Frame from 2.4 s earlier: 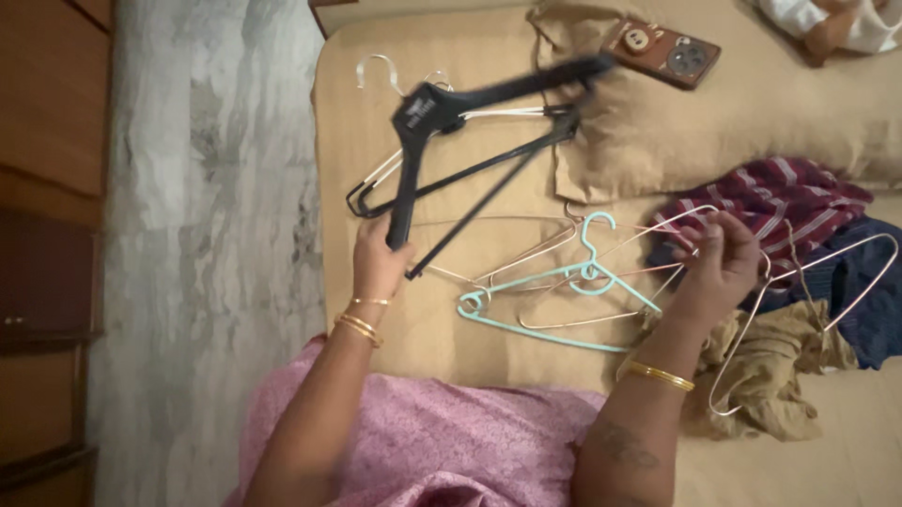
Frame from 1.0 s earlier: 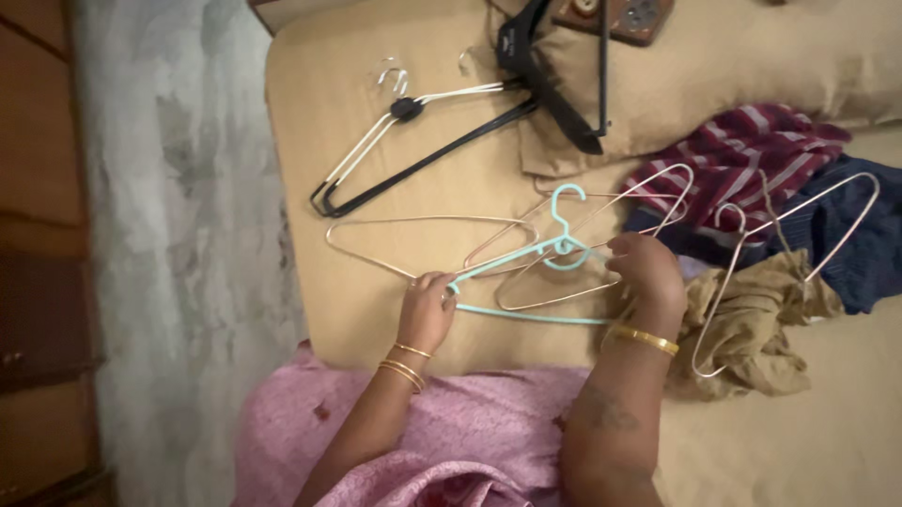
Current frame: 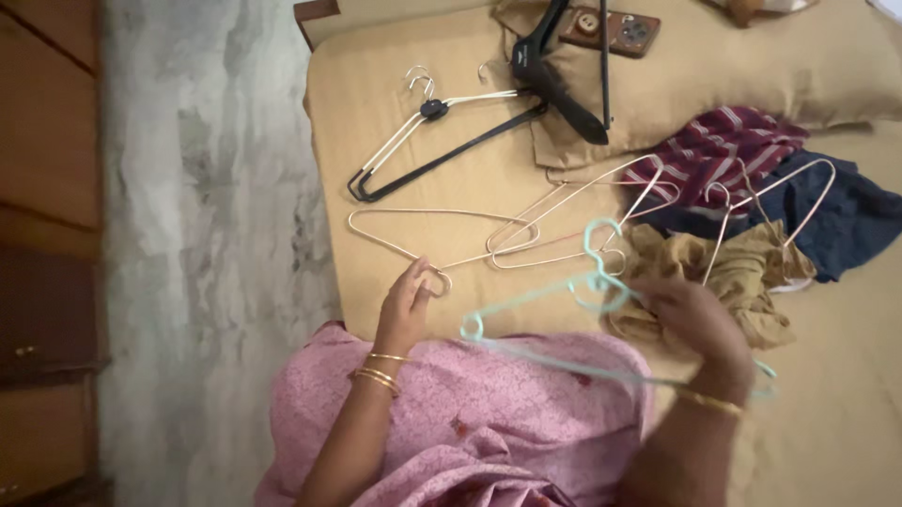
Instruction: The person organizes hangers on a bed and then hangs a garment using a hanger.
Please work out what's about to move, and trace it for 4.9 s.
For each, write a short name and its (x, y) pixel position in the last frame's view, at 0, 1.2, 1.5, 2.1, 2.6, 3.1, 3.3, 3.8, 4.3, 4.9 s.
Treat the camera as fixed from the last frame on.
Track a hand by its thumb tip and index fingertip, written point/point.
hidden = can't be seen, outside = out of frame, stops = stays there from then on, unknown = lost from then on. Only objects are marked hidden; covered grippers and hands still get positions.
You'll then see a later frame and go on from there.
mint green plastic hanger: (599, 317) (778, 440) stops
pale gold wire hanger: (440, 237) (447, 237) (440, 219) (473, 225) (450, 253) (438, 239) (430, 232) (430, 232) (430, 232) hidden
pale gold wire hanger: (589, 223) (589, 222) (592, 208) (490, 212) (454, 257) (443, 243) (436, 235) (436, 235) (436, 235) hidden
rose gold wire hanger: (575, 208) (575, 208) (575, 208) (575, 208) (575, 208) (581, 209) (581, 201) (557, 192) (514, 202) (435, 226)
left hand: (428, 283)/(422, 259) (425, 267)/(424, 258) (419, 246)/(420, 235) (472, 255)/(475, 245) (426, 260)/(436, 247) (415, 248)/(397, 227) (405, 249)/(387, 231) (456, 285)/(459, 233) (439, 281)/(453, 261) (419, 277)/(421, 265)
right hand: (647, 300)/(631, 286) (623, 243)/(625, 235) (636, 213)/(634, 209) (490, 207)/(484, 224) (514, 236)/(528, 228) (529, 255)/(527, 245) (526, 236)/(529, 234) (605, 192)/(597, 196) (573, 193)/(559, 193) (485, 238)/(488, 224)

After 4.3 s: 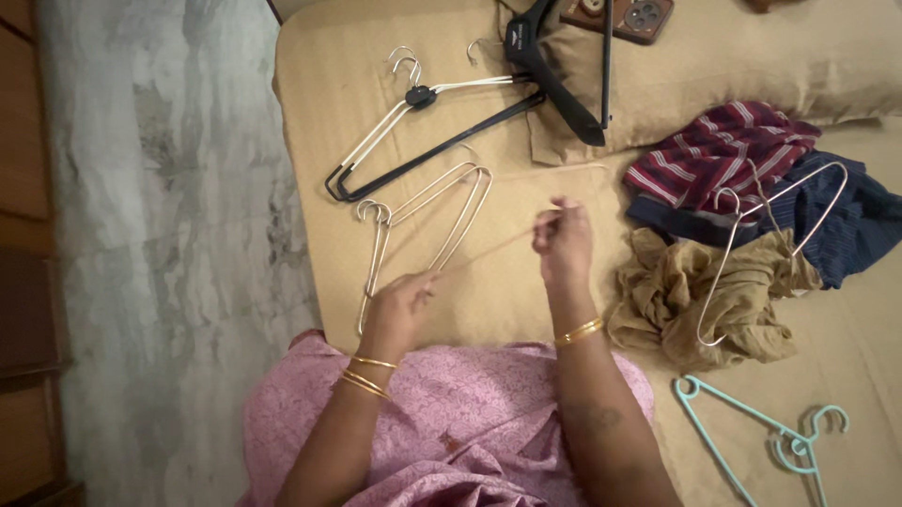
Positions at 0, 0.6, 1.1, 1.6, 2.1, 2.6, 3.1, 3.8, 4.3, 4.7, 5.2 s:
rose gold wire hanger: (507, 214) (420, 236) (419, 234) (419, 234) (419, 234) hidden hidden hidden hidden hidden hidden
rose gold wire hanger: (764, 242) (764, 242) (764, 242) (778, 228) (530, 175) (480, 205) (426, 234) hidden hidden hidden hidden
left hand: (426, 298)/(441, 275) (405, 287)/(406, 273) (409, 292)/(406, 280) (422, 284)/(419, 267) (485, 323)/(445, 254) (422, 280)/(427, 256) (387, 273)/(383, 261) (437, 299)/(432, 281) (475, 256)/(469, 222) (453, 244)/(448, 219) (452, 249)/(450, 235)
right hand: (571, 199)/(556, 198) (475, 245)/(479, 228) (598, 206)/(632, 213) (779, 225)/(770, 212) (546, 211)/(543, 205) (431, 260)/(436, 232) (449, 251)/(456, 233) (477, 221)/(464, 210) (475, 239)/(466, 218) (462, 251)/(456, 226) (467, 244)/(466, 231)

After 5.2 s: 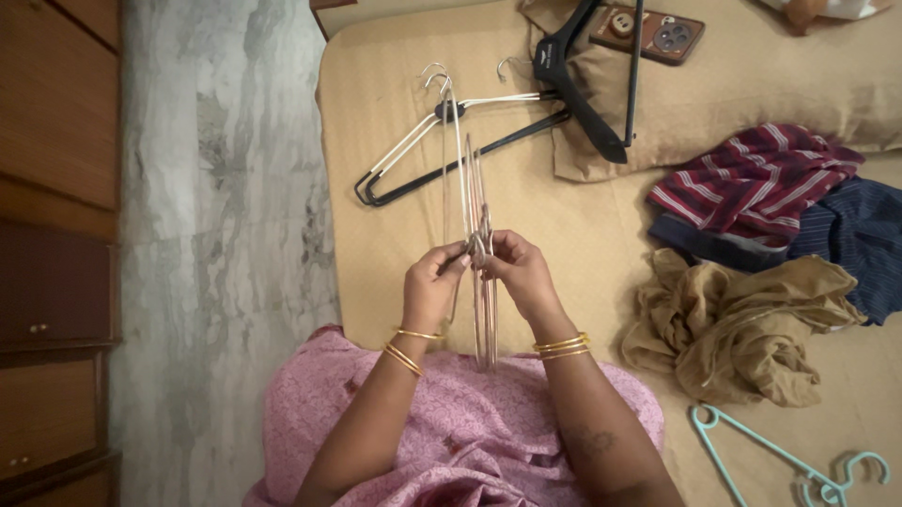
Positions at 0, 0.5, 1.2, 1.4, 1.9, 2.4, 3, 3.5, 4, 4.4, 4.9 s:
bunch of wire hangers: (476, 253) (470, 262) (503, 282) (531, 284) (562, 309) (521, 316) (478, 297) (502, 287) (519, 288) (503, 285) (498, 286)
left hand: (464, 261)/(463, 247) (481, 249)/(470, 223) (464, 335)/(483, 284) (475, 343)/(500, 300) (567, 388)/(578, 343) (513, 364)/(516, 335) (404, 279)/(344, 224) (362, 318)/(388, 286) (415, 337)/(410, 297) (390, 292)/(387, 284) (401, 295)/(399, 289)
right hand: (478, 257)/(479, 244) (472, 262)/(471, 243) (540, 223)/(525, 209) (592, 209)/(580, 219) (613, 285)/(602, 273) (527, 297)/(530, 287) (535, 254)/(535, 255) (649, 249)/(633, 241) (647, 267)/(641, 268) (607, 283)/(604, 266) (585, 282)/(585, 267)

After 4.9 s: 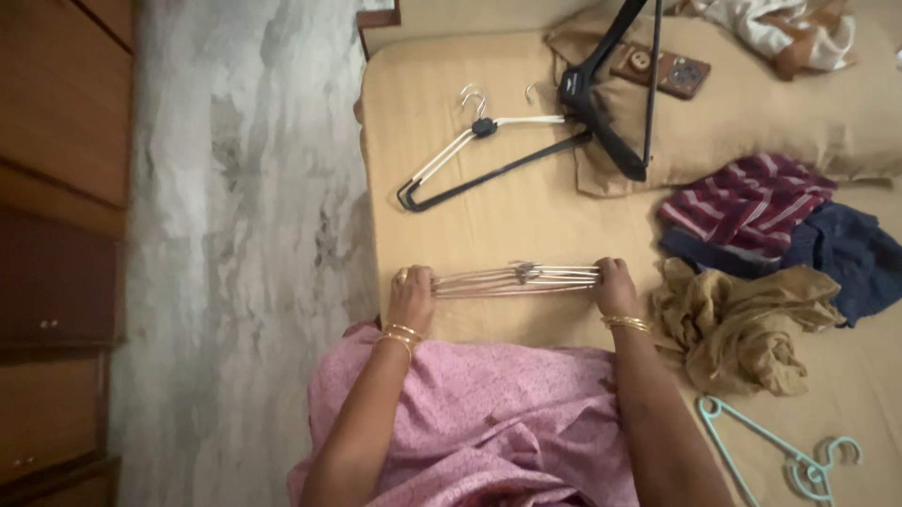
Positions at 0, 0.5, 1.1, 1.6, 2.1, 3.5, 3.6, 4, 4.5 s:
mint green plastic hanger: (789, 473) (789, 473) (789, 473) (789, 473) (789, 473) (560, 315) (540, 307) (504, 290) (548, 280)
bunch of wire hangers: (519, 280) (512, 280) (512, 272) (506, 240) (508, 236) (528, 238) stops
tan garment: (741, 324) (741, 324) (741, 324) (741, 324) (741, 324) (741, 324) (741, 324) (742, 319) (731, 443)
left hand: (433, 286)/(431, 280) (434, 288)/(429, 274) (426, 280)/(423, 269) (435, 274)/(434, 272) (440, 268)/(430, 261) (518, 332)/(513, 280) (495, 337)/(491, 280) (461, 318)/(470, 271) (525, 319)/(540, 288)
right hand: (595, 278)/(595, 265) (596, 278)/(601, 265) (590, 266)/(602, 260) (579, 210)/(602, 203) (597, 210)/(619, 201) (588, 417)/(567, 405) (569, 404)/(542, 389) (691, 302)/(712, 271) (763, 412)/(760, 402)

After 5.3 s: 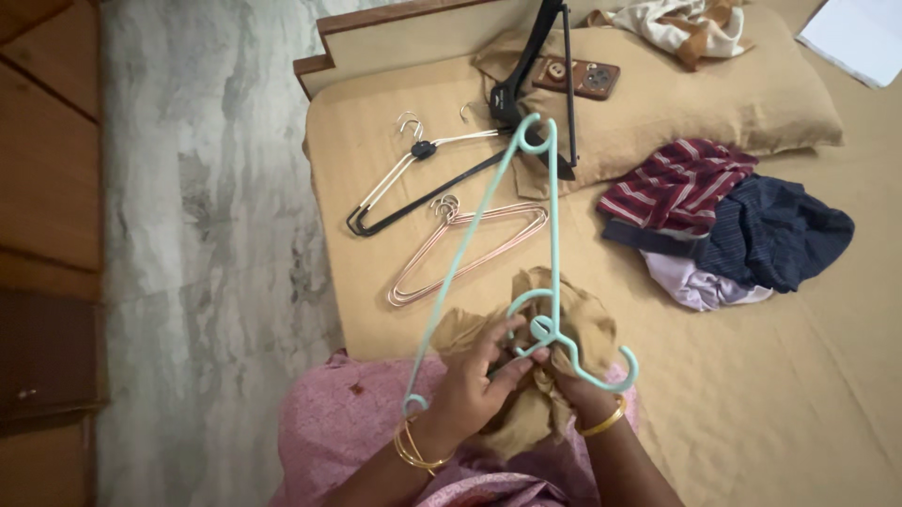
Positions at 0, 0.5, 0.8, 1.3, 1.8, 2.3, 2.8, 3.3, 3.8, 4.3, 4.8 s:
mint green plastic hanger: (514, 303) (513, 308) (505, 296) (490, 278) (546, 237) (444, 346) (486, 282) (447, 183) (471, 238) (472, 303) (422, 331)
tan garment: (536, 359) (526, 356) (513, 354) (512, 358) (518, 324) (584, 286) (563, 285) (477, 369) (529, 311) (531, 310) (599, 322)
left hand: (525, 365)/(524, 336) (484, 345)/(499, 323) (482, 331)/(486, 306) (469, 316)/(474, 287) (481, 344)/(494, 322) (400, 377)/(407, 351) (428, 288)/(453, 277) (408, 213)/(420, 198) (468, 279)/(482, 275) (463, 329)/(469, 300) (402, 314)/(407, 294)
right hand: (538, 343)/(537, 323) (558, 298)/(526, 295) (506, 309)/(509, 291) (512, 333)/(508, 310) (512, 316)/(524, 280) (614, 266)/(607, 245) (615, 231)/(602, 220) (495, 321)/(487, 315) (527, 298)/(517, 296) (501, 319)/(500, 296) (609, 310)/(604, 296)

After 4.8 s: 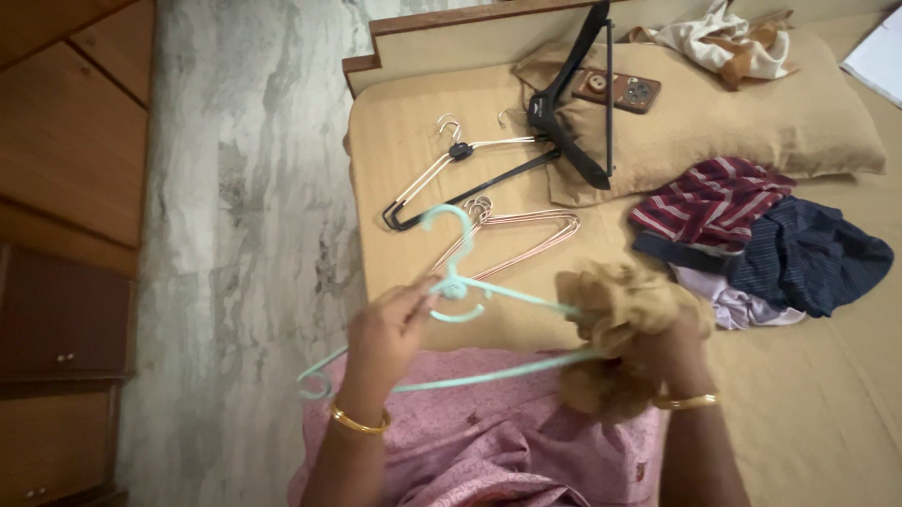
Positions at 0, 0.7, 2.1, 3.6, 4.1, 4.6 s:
mint green plastic hanger: (457, 324) (526, 287) (484, 304) (477, 235) (562, 304) (531, 307)
tan garment: (623, 331) (520, 344) (517, 343) (515, 391) (577, 361) (575, 363)
left hand: (436, 306)/(442, 287) (485, 335)/(485, 326) (442, 307)/(455, 295) (436, 265)/(449, 260) (528, 338)/(536, 316) (511, 330)/(521, 310)
right hand: (636, 318)/(631, 304) (514, 326)/(514, 313) (591, 280)/(572, 272) (518, 385)/(524, 375) (599, 334)/(588, 320) (590, 332)/(586, 325)

